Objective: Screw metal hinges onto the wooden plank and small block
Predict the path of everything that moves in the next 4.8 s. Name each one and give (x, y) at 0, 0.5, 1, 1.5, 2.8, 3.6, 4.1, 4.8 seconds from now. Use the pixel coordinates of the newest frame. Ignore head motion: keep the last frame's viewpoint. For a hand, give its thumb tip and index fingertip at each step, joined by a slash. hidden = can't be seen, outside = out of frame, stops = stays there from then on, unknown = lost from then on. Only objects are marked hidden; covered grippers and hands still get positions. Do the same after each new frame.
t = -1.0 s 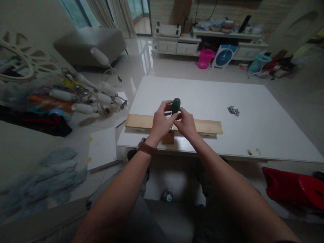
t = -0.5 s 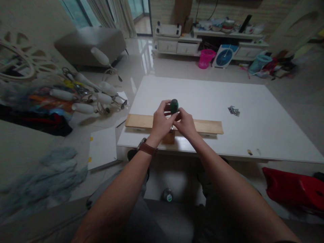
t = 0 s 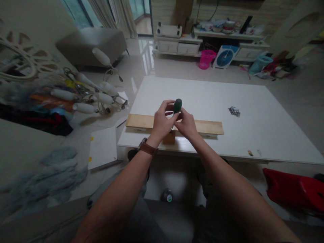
green-handled screwdriver: (176, 110) (175, 111) (176, 111) (176, 111) (207, 110) (219, 112) (218, 112) (221, 111)
left hand: (177, 114)/(176, 103) (178, 115)/(176, 102) (178, 115)/(176, 102) (179, 114)/(176, 103) (170, 128)/(172, 130) (173, 128)/(171, 128) (171, 127)/(169, 130) (173, 129)/(171, 130)
right hand: (174, 120)/(172, 113) (176, 121)/(173, 116) (175, 120)/(173, 115) (175, 119)/(173, 114) (200, 118)/(199, 114) (210, 118)/(210, 115) stops

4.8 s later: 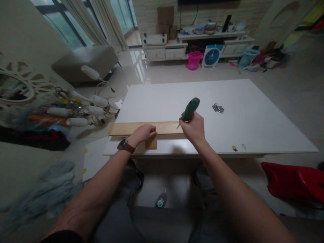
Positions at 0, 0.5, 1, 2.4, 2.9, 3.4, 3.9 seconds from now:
green-handled screwdriver: (189, 111) (189, 111) (193, 108) (157, 111) (150, 114) (148, 116) (146, 118)
small metal screw: (155, 133) (153, 130) hidden (168, 141) (168, 141) hidden hidden
left hand: (155, 133)/(154, 135) (154, 129)/(153, 131) (167, 144)/(168, 145) (153, 132)/(156, 134) (140, 128)/(136, 129) (146, 128)/(144, 130) unknown
right hand: (181, 120)/(181, 117) (182, 120)/(181, 116) (183, 117)/(183, 112) (148, 118)/(152, 116) (144, 118)/(148, 111) (144, 121)/(145, 114) (143, 123)/(144, 117)

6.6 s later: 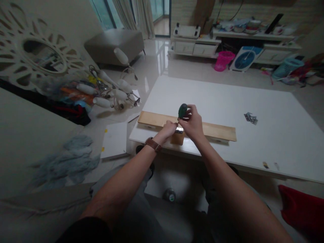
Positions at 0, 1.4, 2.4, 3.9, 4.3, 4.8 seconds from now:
left hand: (176, 123)/(174, 122) (183, 116)/(189, 105) (185, 115)/(187, 105) (183, 115)/(185, 103) stops
right hand: (179, 119)/(182, 109) (179, 122)/(179, 120) stops

